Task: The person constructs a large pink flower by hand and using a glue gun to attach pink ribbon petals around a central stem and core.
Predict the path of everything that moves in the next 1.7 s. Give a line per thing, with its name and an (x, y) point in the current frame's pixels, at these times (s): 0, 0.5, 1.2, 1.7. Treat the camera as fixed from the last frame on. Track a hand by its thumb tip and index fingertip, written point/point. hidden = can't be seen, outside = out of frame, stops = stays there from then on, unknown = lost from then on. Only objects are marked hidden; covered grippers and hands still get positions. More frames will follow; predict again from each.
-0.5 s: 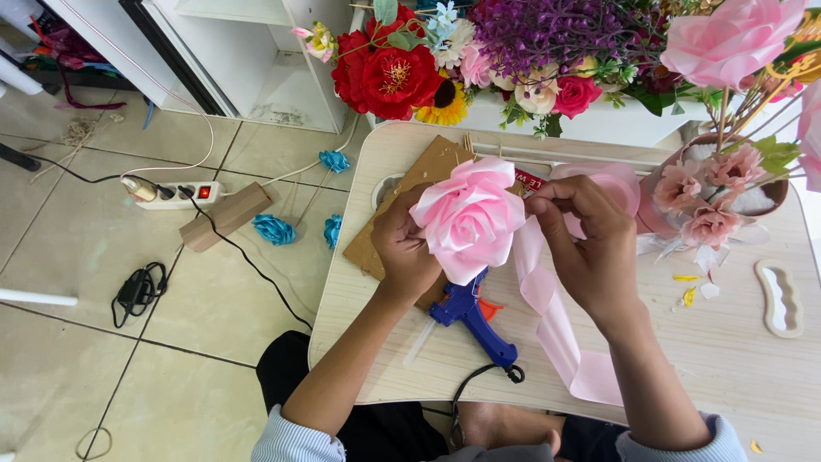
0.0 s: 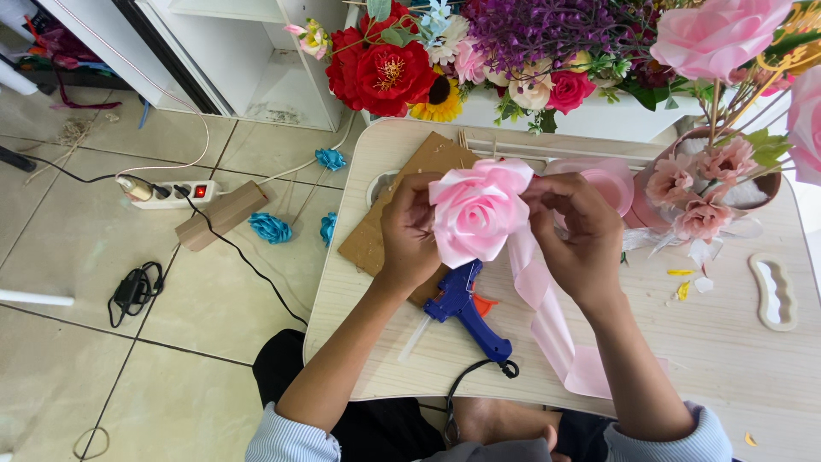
large pink ribbon rose: (478, 212) (505, 228) stops
left hand: (473, 210)/(450, 187) (491, 223)/(484, 203) stops
right hand: (533, 200)/(529, 190) (528, 222)/(536, 195) stops

